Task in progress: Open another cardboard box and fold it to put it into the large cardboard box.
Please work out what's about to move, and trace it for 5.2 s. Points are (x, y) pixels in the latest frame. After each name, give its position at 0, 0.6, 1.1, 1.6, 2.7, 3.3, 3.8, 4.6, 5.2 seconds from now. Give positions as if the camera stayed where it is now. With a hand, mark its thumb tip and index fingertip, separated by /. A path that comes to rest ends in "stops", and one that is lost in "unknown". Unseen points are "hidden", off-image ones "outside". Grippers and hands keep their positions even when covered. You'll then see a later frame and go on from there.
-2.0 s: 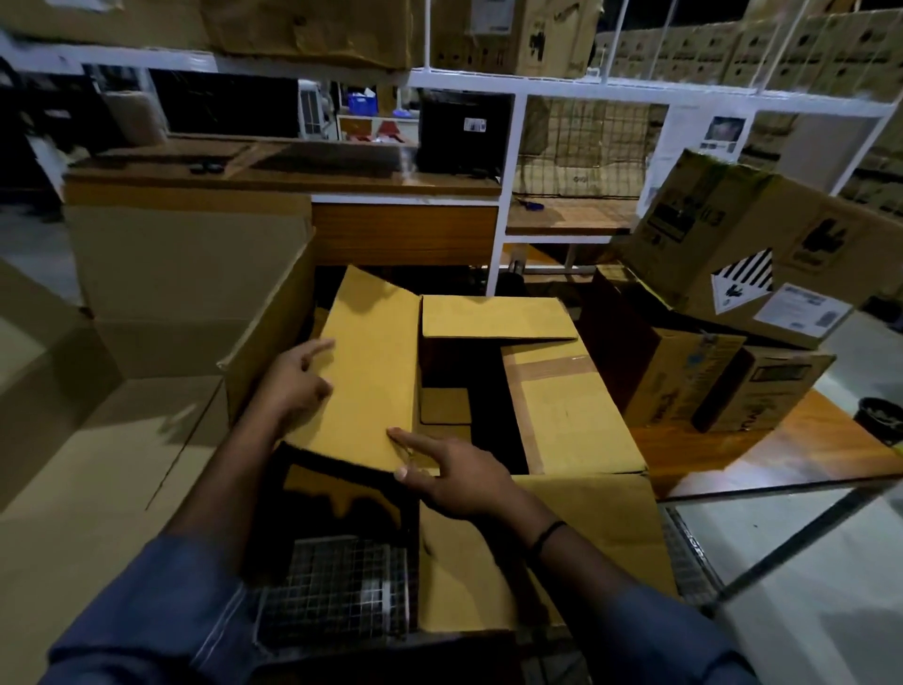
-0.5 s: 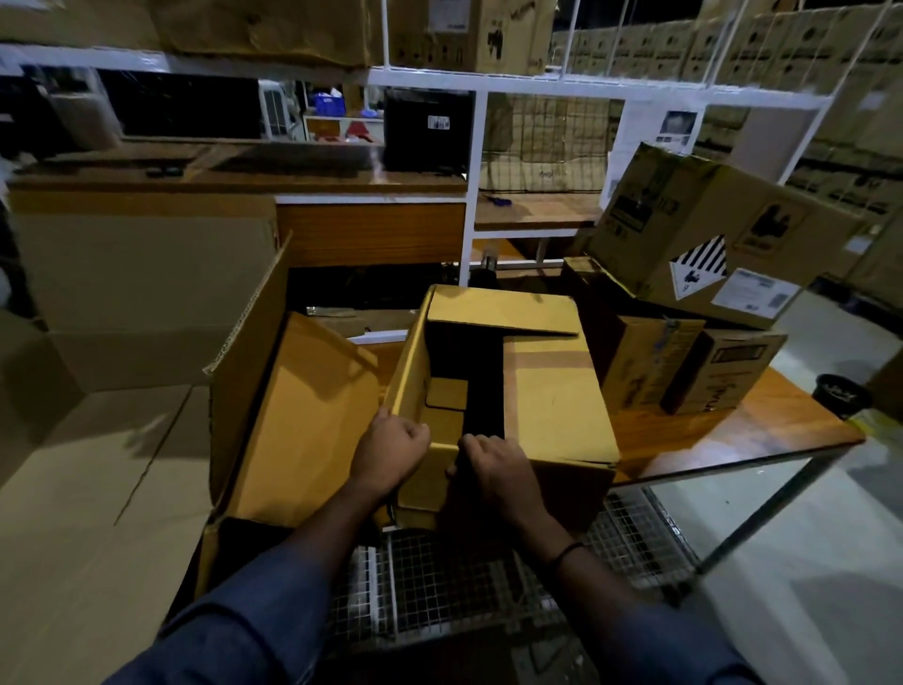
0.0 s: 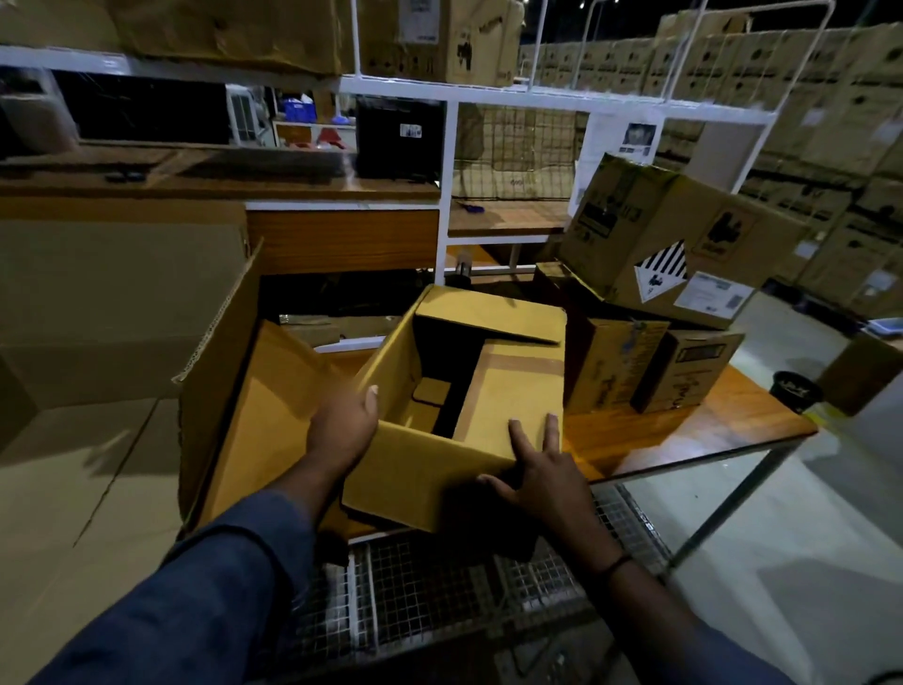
yellowish cardboard box with brown tape: (463, 410) (460, 402) (470, 414) (460, 406) (477, 413) (470, 407) (463, 387) (471, 381) (464, 363)
left hand: (370, 386)/(366, 411) (409, 436)/(416, 387) (382, 392)/(384, 367) (458, 405)/(446, 393) (444, 358)/(409, 330) (430, 457)/(418, 434) (409, 474)/(379, 427) (371, 381)/(366, 395) unknown
right hand: (480, 480)/(515, 422) (442, 471)/(461, 465) (487, 448)/(501, 432) (485, 416)/(522, 403) (488, 381)/(496, 312) (484, 440)/(488, 421) (473, 479)/(474, 413) (557, 393)/(600, 373) unknown

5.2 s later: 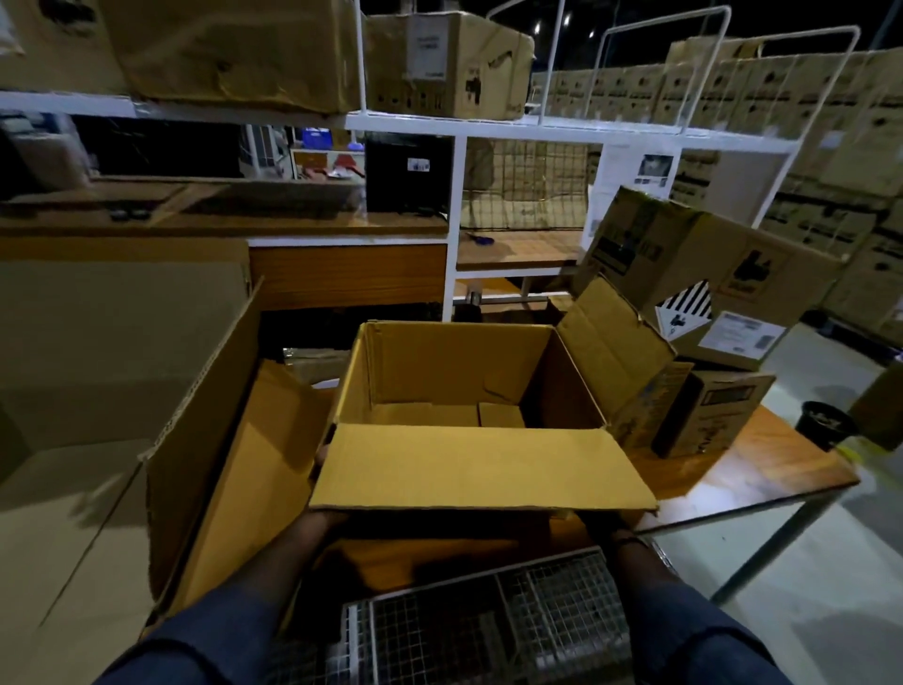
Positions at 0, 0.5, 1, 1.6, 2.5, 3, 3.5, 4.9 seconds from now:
yellowish cardboard box with brown tape: (470, 416) (464, 400) (451, 382) (435, 263) outside outside outside outside

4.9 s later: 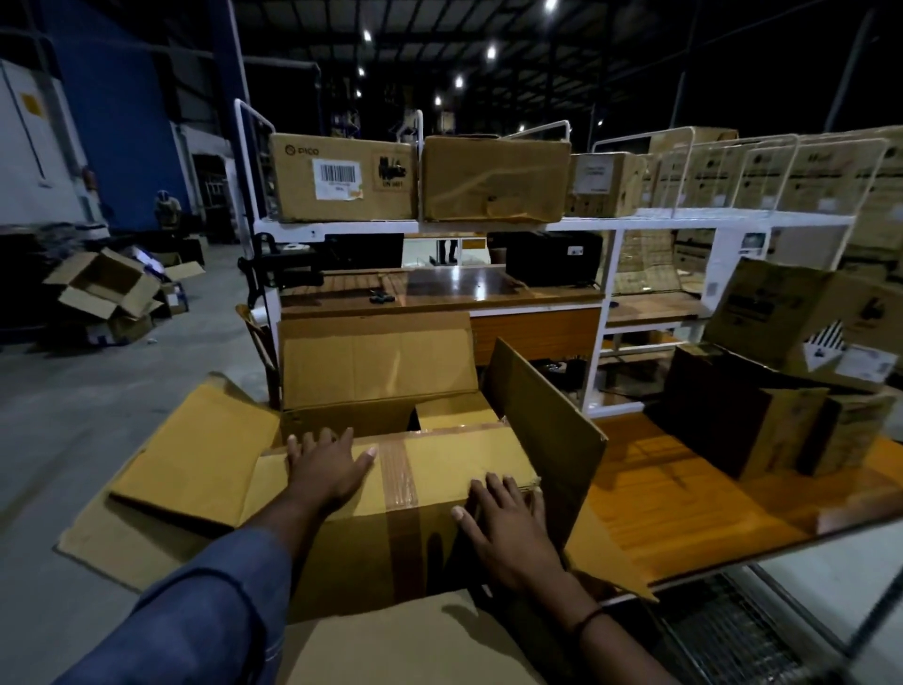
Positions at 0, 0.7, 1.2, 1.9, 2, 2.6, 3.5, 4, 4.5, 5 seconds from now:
yellowish cardboard box with brown tape: (395, 487) (374, 504) (381, 501) (378, 500) (382, 490) (373, 488) (383, 484) (395, 484) (393, 487) (382, 488)
left hand: (373, 445)/(350, 429) (385, 554)/(363, 528) (390, 564)/(369, 504) (374, 515)/(364, 518) (373, 512)/(365, 516) (382, 497)/(358, 524) (380, 489)/(360, 503) (331, 492)/(279, 476) (334, 496)/(284, 509) (316, 525)/(300, 518)
right hand: (460, 507)/(473, 473) (394, 543)/(401, 547) (382, 622)/(392, 546) (377, 543)/(393, 499) (380, 519)/(393, 506) (454, 450)/(487, 419) (441, 467)/(456, 476) (372, 509)/(393, 496) (379, 512)/(400, 492) (366, 525)/(398, 480)

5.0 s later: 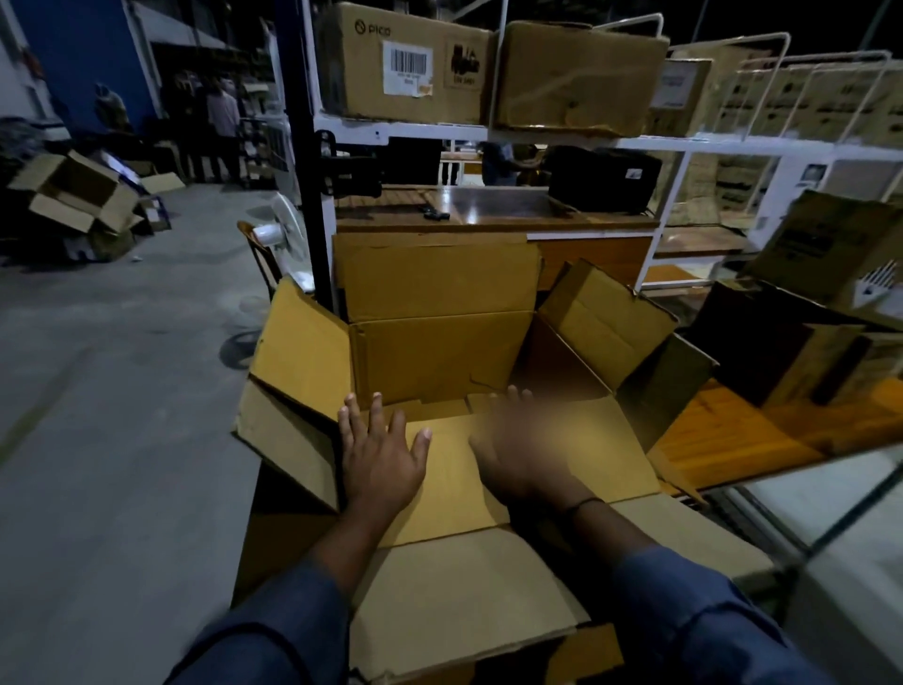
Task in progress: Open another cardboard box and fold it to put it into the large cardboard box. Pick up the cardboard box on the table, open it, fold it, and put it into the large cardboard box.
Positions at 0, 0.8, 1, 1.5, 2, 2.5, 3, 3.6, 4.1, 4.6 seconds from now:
yellowish cardboard box with brown tape: (459, 403) (601, 307) stops
cardboard box with hazard label and yellow tape: (835, 257) (835, 257) (835, 257) (835, 257) (835, 257) (835, 257) outside outside (892, 249) (825, 232)
left hand: (426, 431)/(398, 426) (551, 395)/(536, 380) (679, 386)/(670, 388) outside/(874, 453) (863, 401)/(848, 425) (845, 323)/(834, 346) (810, 275)/(803, 290) (791, 246)/(749, 253) (810, 252)/(787, 250) (785, 244)/(761, 236)
right hand: (475, 432)/(494, 393) (563, 429)/(564, 386) (680, 408)/(680, 377) (880, 454)/(878, 439) (894, 427)/(896, 417) (885, 359)/(887, 351) (851, 301)/(875, 291) (829, 289)/(894, 279) (842, 294)/outside (818, 289)/(886, 264)

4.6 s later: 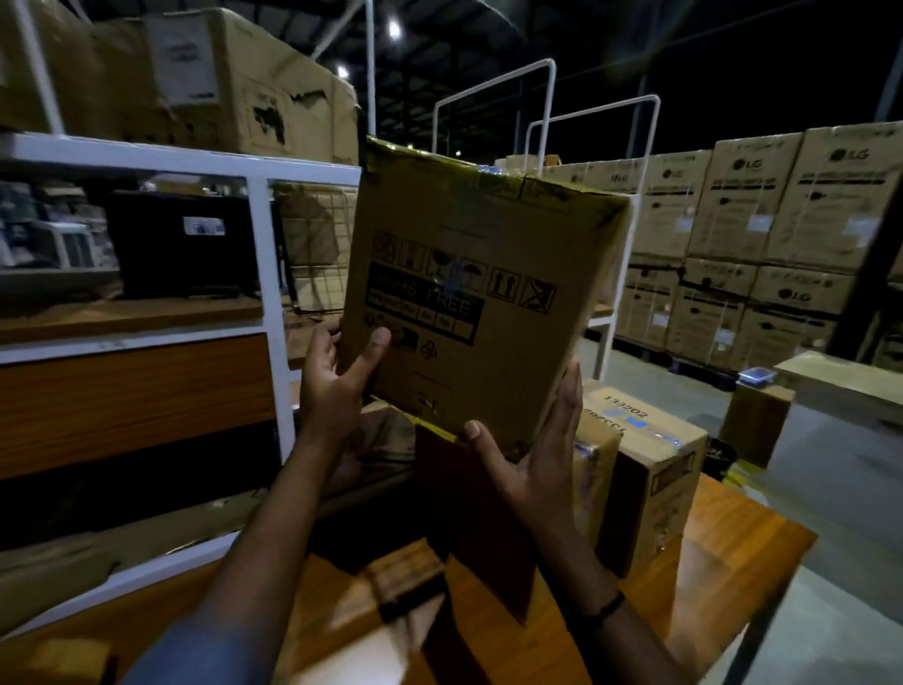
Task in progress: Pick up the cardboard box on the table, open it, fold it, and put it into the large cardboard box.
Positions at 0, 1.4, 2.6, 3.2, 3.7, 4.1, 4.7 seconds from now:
cardboard box with hazard label and yellow tape: (477, 299) (392, 678) (349, 642) (331, 662) (289, 673) (315, 667) (318, 665)
left hand: (383, 333)/(363, 320) (225, 636)/(125, 568) (290, 629)/(208, 597) (274, 592)/(265, 559) (245, 611)/(244, 576) (242, 612)/(240, 577) (239, 615)/(243, 580)
right hand: (471, 423)/(572, 356) (448, 492)/(437, 449) (375, 558)/(390, 488) (333, 632)/(377, 536) (327, 593)/(353, 555) (511, 501)/(507, 473) (472, 557)/(472, 563)

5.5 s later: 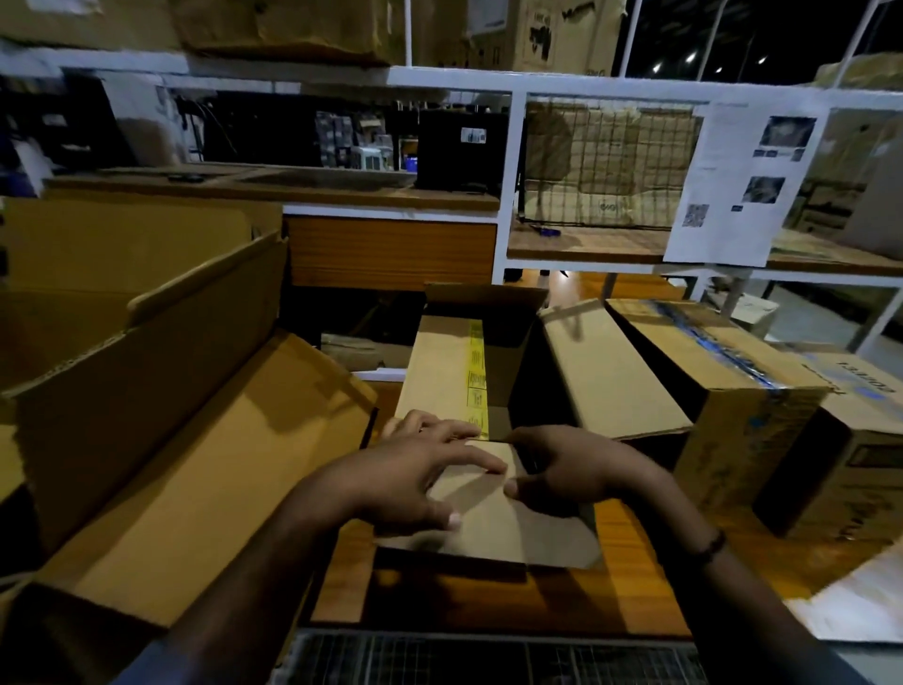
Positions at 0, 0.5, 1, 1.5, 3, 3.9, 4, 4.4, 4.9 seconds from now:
cardboard box with hazard label and yellow tape: (483, 438) (493, 429) (504, 432) (493, 417) (466, 417) (474, 407) (467, 404) (468, 412) (460, 407)
left hand: (461, 516)/(504, 464) (481, 470)/(494, 427) (469, 454)/(463, 357) (428, 345)/(398, 292) (439, 438)/(423, 418) (352, 360)/(351, 370) (312, 356)/(323, 359) (382, 406)/(360, 369) (390, 421)/(373, 375)
right hand: (503, 484)/(500, 436) (559, 487)/(548, 460) (469, 458)/(537, 390) (550, 442)/(564, 317) (564, 451)/(560, 390) (505, 506)/(503, 405) (524, 453)/(519, 392) (524, 370)/(546, 333) (517, 397)/(539, 367)

